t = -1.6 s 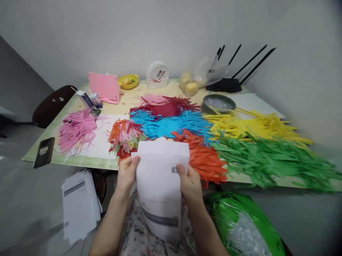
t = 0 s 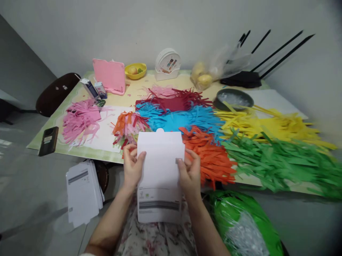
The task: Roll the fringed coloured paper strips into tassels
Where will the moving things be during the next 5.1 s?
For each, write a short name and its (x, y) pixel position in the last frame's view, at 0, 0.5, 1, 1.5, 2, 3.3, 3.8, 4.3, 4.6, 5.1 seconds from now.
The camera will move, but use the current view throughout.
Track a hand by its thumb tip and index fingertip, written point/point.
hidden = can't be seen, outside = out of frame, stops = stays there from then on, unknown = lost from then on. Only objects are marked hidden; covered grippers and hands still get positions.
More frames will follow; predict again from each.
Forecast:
white printed cardboard packet: (160, 176) (161, 181) (163, 182) (166, 194) (161, 197) (157, 195) (160, 198) (153, 192) (149, 189) (140, 176)
left hand: (146, 153)/(137, 149) (145, 152)/(140, 153) (146, 153)/(140, 152) (145, 160)/(154, 163) (157, 162)/(158, 162) (153, 159)/(154, 157) (153, 161)/(154, 161) (74, 145)/(76, 145) (70, 146)/(72, 146) (127, 148)/(129, 150)
right hand: (179, 157)/(185, 150) (185, 158)/(189, 160) (187, 158)/(189, 154) (189, 167)/(179, 171) (172, 168)/(163, 170) (163, 161)/(157, 154) (161, 161)/(157, 154) unknown

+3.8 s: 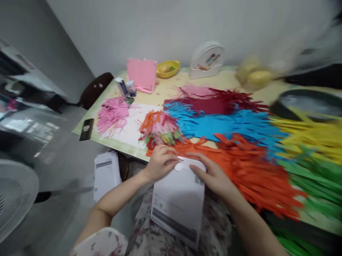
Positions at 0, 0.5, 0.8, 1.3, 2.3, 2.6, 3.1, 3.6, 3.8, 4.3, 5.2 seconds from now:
white printed cardboard packet: (179, 200) (172, 192) (168, 188) (160, 173) (168, 170) (166, 173) (159, 177) (126, 187) (119, 173) (104, 174) (102, 179)
left hand: (175, 161)/(176, 161) (100, 135)/(102, 135) (97, 135)/(98, 135) (150, 143)/(150, 146) (172, 150)/(168, 147) (169, 150)/(166, 152) (165, 162)/(163, 159) (124, 168)/(127, 175) (124, 161)/(125, 165) (126, 168)/(126, 169) (124, 169)/(125, 170)

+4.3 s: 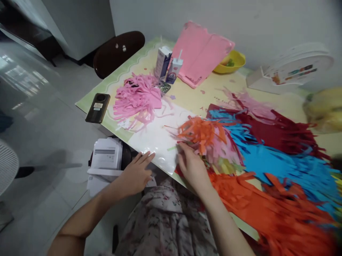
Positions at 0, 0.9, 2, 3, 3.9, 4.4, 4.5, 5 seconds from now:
white printed cardboard packet: (119, 176) (114, 180) (116, 179) (117, 181) (154, 200) (160, 202) (159, 203) (155, 142)
left hand: (150, 179)/(148, 178) (147, 179)/(146, 179) (148, 175)/(147, 177) (148, 173)/(150, 173) (133, 165)/(136, 163) (146, 172)/(147, 168) (134, 168)/(135, 164) (98, 148)/(97, 138)
right hand: (180, 155)/(177, 144) (155, 146)/(152, 138) (171, 146)/(165, 140) (172, 143)/(166, 140) (168, 182)/(178, 167) (169, 174)/(176, 162) (172, 179)/(180, 164) (163, 179)/(152, 158)

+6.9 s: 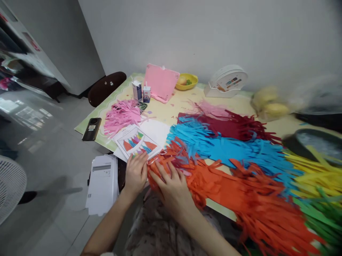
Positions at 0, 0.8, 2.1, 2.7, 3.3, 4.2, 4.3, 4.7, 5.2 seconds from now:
white printed cardboard packet: (137, 144) (149, 148) (148, 152) (202, 196) (226, 232) (224, 193) (226, 194) (235, 221) (231, 226)
multicoloured bundle of fringed paper: (170, 165) (176, 159) (176, 163) (244, 166) hidden hidden hidden hidden hidden
left hand: (145, 163)/(151, 157) (155, 166)/(163, 158) (155, 149)/(162, 131) (183, 193)/(177, 181) (208, 235)/(204, 215) (221, 201)/(207, 186) (220, 203)/(207, 188) (214, 192)/(203, 171) (212, 181)/(206, 178)
right hand: (157, 181)/(150, 170) (155, 172)/(150, 163) (170, 176)/(161, 162) (247, 207)/(236, 196) (253, 244)/(246, 240) (235, 212)/(232, 199) (245, 214)/(244, 197) (279, 217)/(285, 213) (271, 217)/(268, 217)

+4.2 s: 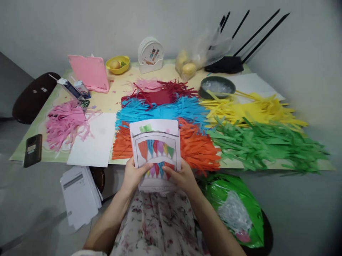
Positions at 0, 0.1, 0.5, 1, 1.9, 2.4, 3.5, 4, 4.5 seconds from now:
white printed cardboard packet: (156, 156) (157, 156) (159, 174) (158, 178) (157, 185) (157, 186) (158, 185) (157, 185) (150, 185)
left hand: (152, 164)/(147, 157) (153, 166)/(148, 159) (143, 161)/(137, 148) (140, 153)/(140, 152) (141, 156)/(145, 155) (146, 154)/(148, 153) (145, 155)/(149, 155) (143, 158)/(148, 158) (142, 164)/(151, 160)
right hand: (162, 167)/(164, 158) (166, 164)/(168, 153) (180, 156)/(186, 151) (180, 158)/(181, 158) (177, 160)/(170, 159) (173, 157)/(168, 156) (173, 158)/(167, 160) (175, 161)/(166, 160) (170, 162)/(159, 161)

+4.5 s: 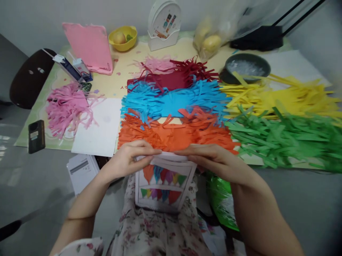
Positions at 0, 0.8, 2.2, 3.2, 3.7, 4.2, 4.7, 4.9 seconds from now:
white printed cardboard packet: (163, 182) (119, 184) (113, 174) (110, 176) (104, 182) (157, 198) (186, 203) (186, 201)
left hand: (153, 157)/(164, 153) (118, 193)/(121, 182) (114, 168)/(114, 170) (114, 167)/(115, 169) (108, 169)/(111, 171) (156, 163)/(161, 159) (181, 169)/(187, 165) (182, 169)/(184, 162)
right hand: (188, 157)/(173, 155) (137, 186)/(118, 184) (110, 140)/(107, 138) (115, 135)/(112, 134) (115, 135)/(118, 129) (163, 170)/(167, 161) (198, 169)/(203, 161) (197, 168)/(202, 159)

